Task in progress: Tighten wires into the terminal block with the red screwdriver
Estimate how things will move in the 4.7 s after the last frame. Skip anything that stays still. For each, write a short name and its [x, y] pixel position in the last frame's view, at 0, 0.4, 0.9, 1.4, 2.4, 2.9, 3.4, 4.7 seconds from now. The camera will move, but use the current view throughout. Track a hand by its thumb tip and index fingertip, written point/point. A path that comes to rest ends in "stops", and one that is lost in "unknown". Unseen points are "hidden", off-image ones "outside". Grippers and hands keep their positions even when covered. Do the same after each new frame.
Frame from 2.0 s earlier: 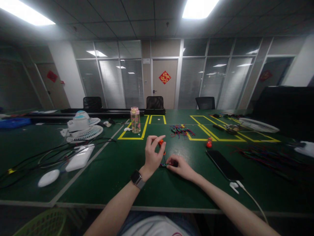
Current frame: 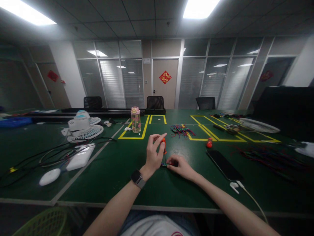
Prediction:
left hand: [162, 142]/[165, 134] [164, 143]/[166, 135] [164, 143]/[166, 135] [168, 146]/[166, 139] [166, 144]/[167, 136] stops

